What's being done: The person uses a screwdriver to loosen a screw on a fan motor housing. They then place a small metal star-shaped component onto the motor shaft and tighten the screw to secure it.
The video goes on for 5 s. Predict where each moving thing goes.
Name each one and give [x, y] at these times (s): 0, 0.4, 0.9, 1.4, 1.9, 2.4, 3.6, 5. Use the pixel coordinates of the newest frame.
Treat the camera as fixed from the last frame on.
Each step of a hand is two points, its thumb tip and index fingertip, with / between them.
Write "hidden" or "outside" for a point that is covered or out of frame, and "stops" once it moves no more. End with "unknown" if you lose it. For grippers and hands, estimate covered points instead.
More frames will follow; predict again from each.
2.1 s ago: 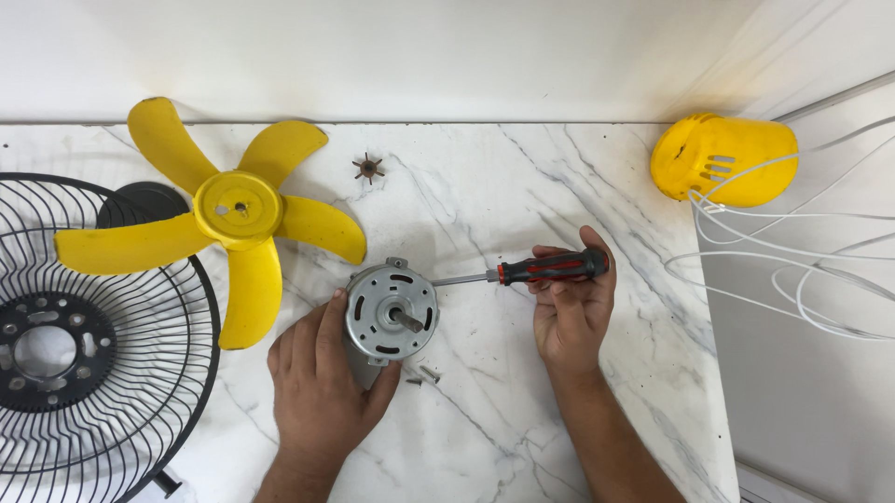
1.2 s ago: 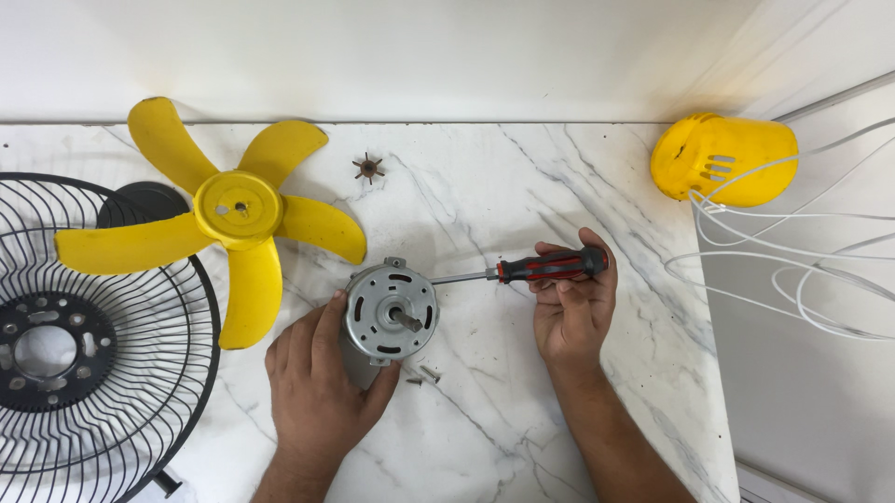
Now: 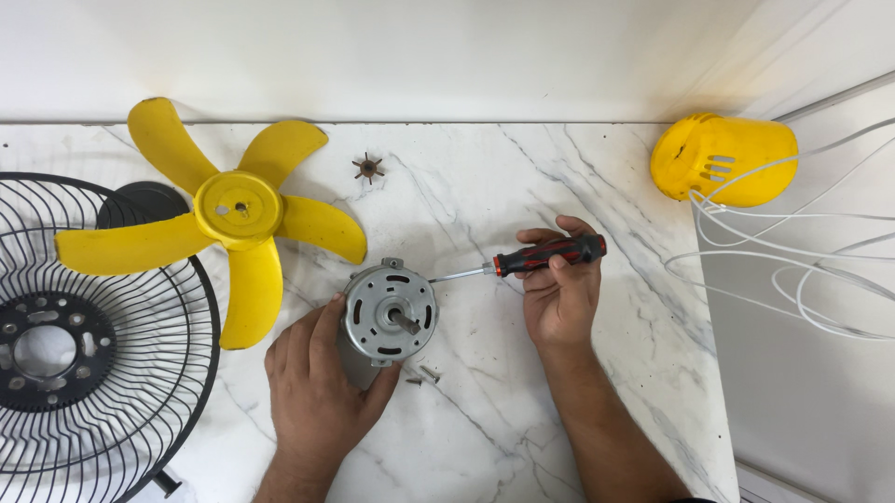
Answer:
right hand: [556, 259]/[562, 224] [555, 257]/[563, 221] [555, 248]/[560, 225] [548, 243]/[558, 219] [545, 243]/[558, 218] [550, 256]/[556, 216] [543, 250]/[556, 211] [547, 242]/[553, 214]

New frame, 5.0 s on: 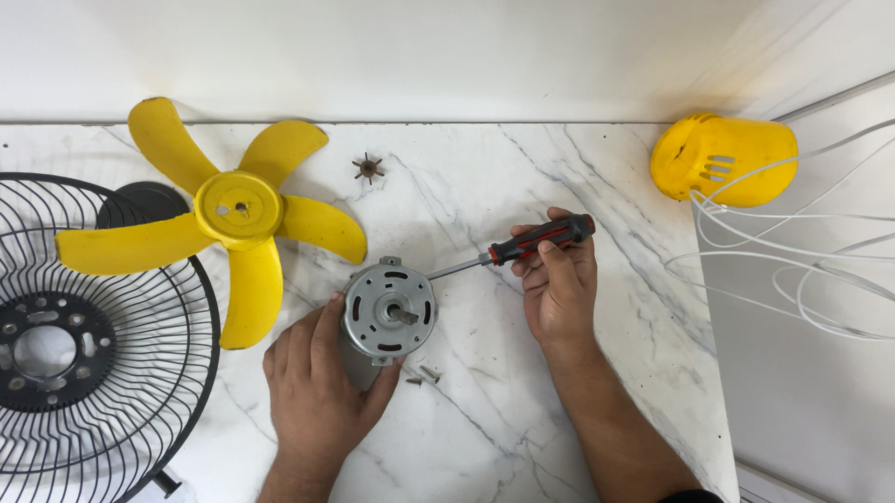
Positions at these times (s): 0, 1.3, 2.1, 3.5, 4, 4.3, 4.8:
right hand: [546, 241]/[552, 214] [542, 247]/[555, 212] [541, 240]/[553, 219] [532, 258]/[560, 218] [543, 267]/[562, 228] [540, 264]/[571, 222] [552, 266]/[568, 226]

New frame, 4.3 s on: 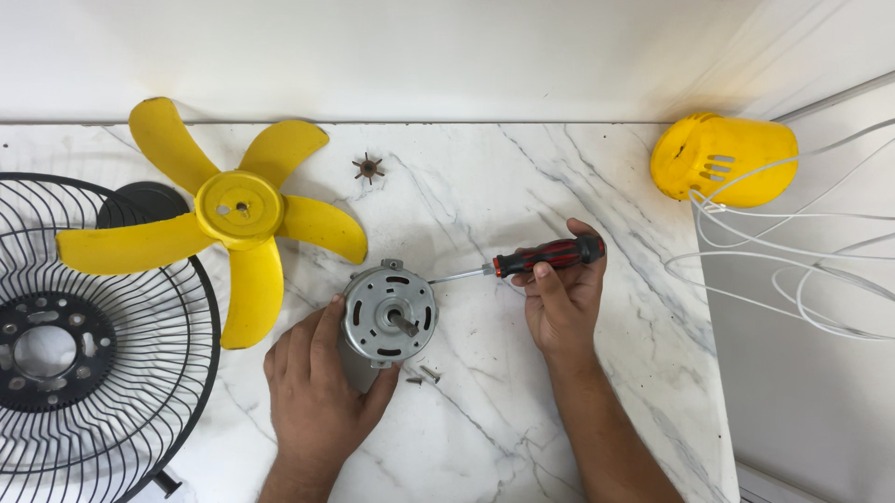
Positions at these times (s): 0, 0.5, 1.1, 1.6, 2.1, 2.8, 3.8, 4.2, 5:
right hand: [541, 264]/[573, 222] [553, 267]/[570, 226] [548, 264]/[567, 224] [550, 265]/[568, 221] [542, 252]/[572, 219] [545, 253]/[569, 219] [547, 260]/[570, 221] [552, 263]/[571, 223] [551, 247]/[569, 219]

